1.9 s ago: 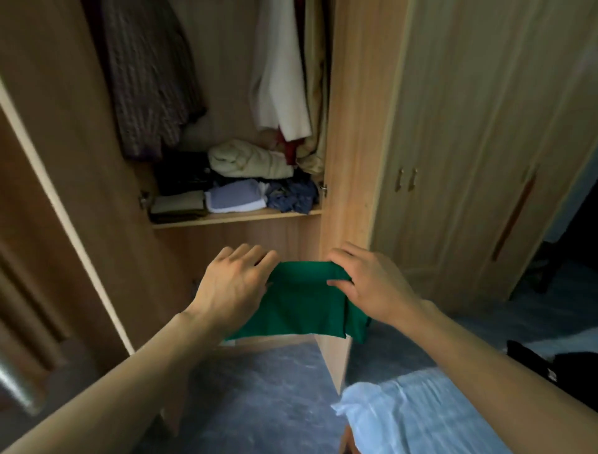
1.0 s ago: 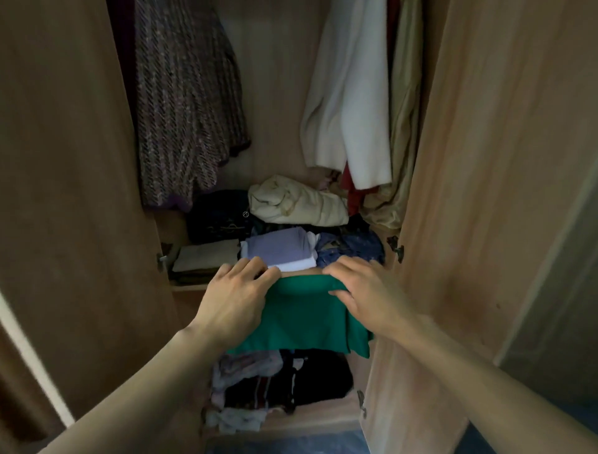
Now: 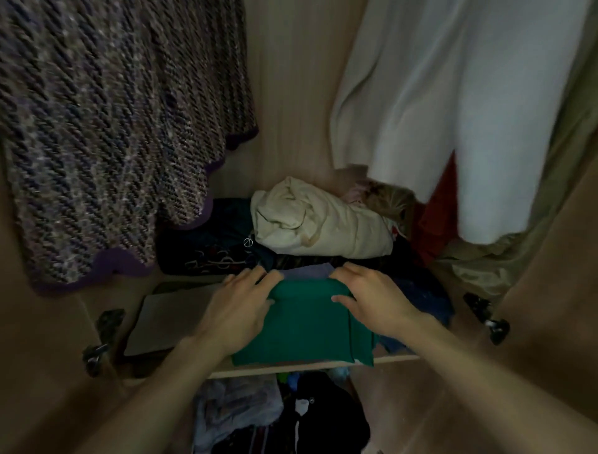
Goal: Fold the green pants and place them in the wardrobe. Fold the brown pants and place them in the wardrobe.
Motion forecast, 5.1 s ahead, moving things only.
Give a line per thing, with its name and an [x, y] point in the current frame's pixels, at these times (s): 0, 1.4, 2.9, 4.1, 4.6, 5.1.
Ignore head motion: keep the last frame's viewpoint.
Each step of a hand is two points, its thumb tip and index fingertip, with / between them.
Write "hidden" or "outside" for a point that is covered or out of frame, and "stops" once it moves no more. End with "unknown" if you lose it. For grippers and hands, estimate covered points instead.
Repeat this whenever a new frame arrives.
green pants: [304, 323] [295, 288] [371, 366] hidden hidden hidden
left hand: [271, 303]/[280, 283] [293, 286]/[282, 271] outside unknown
right hand: [331, 295]/[330, 280] [295, 286]/[298, 275] outside unknown

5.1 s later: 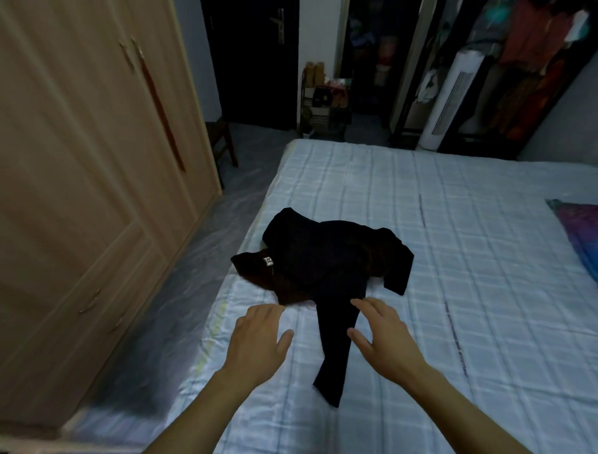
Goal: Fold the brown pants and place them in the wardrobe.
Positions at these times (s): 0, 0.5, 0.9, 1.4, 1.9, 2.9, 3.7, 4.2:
brown pants: [292, 288] [292, 288] [292, 288] [292, 288] [299, 276] [325, 261] [388, 319] outside
left hand: [292, 329]/[282, 307] [289, 296]/[285, 285] [301, 295]/[294, 280] [293, 303]/[295, 288] [285, 290]/[292, 277] [325, 262]/[314, 244] [327, 303]/[318, 301] [361, 236]/[445, 173]
right hand: [349, 327]/[354, 297] [329, 296]/[332, 278] [323, 291]/[327, 274] [324, 307]/[324, 280] [317, 292]/[324, 269] [345, 239]/[341, 235] [475, 219]/[478, 214] outside

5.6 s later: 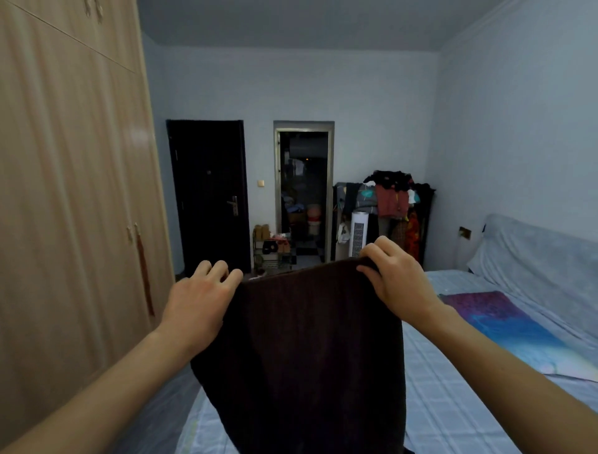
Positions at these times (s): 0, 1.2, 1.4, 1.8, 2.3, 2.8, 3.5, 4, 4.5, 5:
brown pants: [308, 360] [308, 265] [304, 225] [287, 266] [283, 301] [285, 338] [291, 370] [300, 388] [304, 396] [298, 392]
left hand: [202, 318]/[226, 288] [216, 179]/[223, 164] [203, 111]/[207, 92] [211, 188]/[213, 171] [227, 253]/[227, 245] [271, 282]/[264, 285] [281, 334]/[298, 302] [267, 367]/[274, 316] [283, 378]/[295, 330] [268, 354]/[255, 331]
right hand: [361, 267]/[365, 260] [382, 172]/[379, 163] [394, 113]/[391, 100] [368, 183]/[367, 175] [348, 237]/[350, 229] [305, 274]/[310, 271] [276, 317]/[291, 292] [310, 331]/[302, 315] [313, 334]/[304, 320] [322, 327]/[316, 315]

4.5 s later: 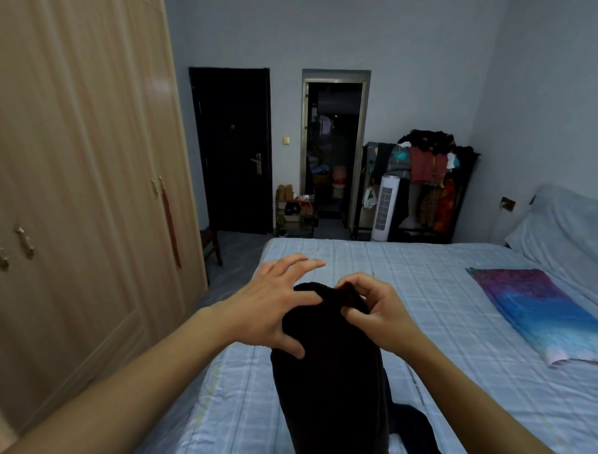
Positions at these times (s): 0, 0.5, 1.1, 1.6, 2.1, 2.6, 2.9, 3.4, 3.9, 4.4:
brown pants: [332, 374] [326, 370] [321, 374] [300, 391] [304, 451] outside outside hidden [536, 400] [343, 247]
left hand: [309, 353]/[324, 302] [294, 326]/[279, 298] [290, 330]/[291, 295] [282, 328]/[290, 310] [281, 362]/[290, 341] outside/[372, 431] unknown
right hand: [344, 308]/[336, 292] [356, 301]/[351, 288] [356, 307]/[351, 294] [340, 337]/[341, 319] [358, 362]/[359, 345] [471, 419]/[493, 368] unknown

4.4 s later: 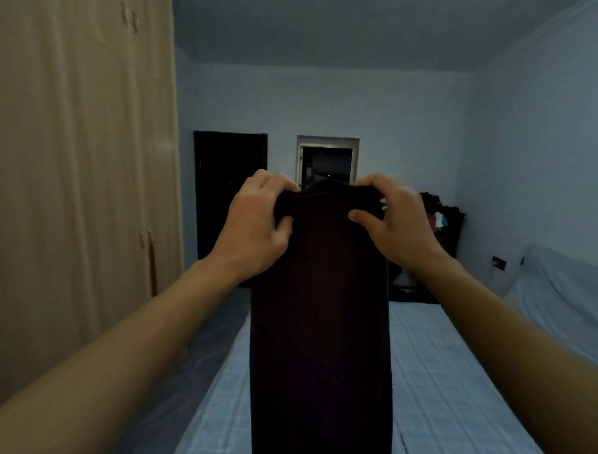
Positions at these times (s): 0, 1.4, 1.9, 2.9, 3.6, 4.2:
brown pants: [320, 323] outside outside outside outside [292, 360]
left hand: [289, 215]/[296, 191] [272, 409]/[281, 390] outside outside/[275, 414] outside/[280, 444] [291, 351]/[289, 328]
right hand: [350, 210]/[353, 189] [318, 407]/[317, 393] outside [288, 447]/[286, 410] outside/[303, 445] [309, 350]/[317, 330]

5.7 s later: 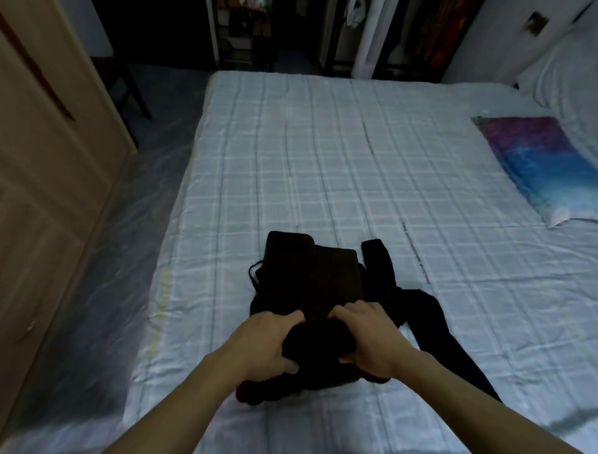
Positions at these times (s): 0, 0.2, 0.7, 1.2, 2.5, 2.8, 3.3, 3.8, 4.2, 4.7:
brown pants: [310, 318] [302, 297] [304, 269] [302, 265] [302, 275] [302, 275] [306, 266] [193, 304] hidden hidden
left hand: [297, 368]/[302, 332] [293, 312]/[296, 282] [295, 251]/[289, 225] [294, 265]/[290, 251] [278, 343]/[288, 295] [273, 316]/[287, 288] [265, 311]/[283, 284] [127, 442]/[141, 361] unknown
right hand: [337, 356]/[328, 318] [327, 309]/[321, 275] [324, 250]/[325, 231] [304, 262]/[306, 244] [302, 322]/[301, 273] [309, 333]/[310, 281] [315, 304]/[313, 272] [259, 346]/[219, 293] unknown

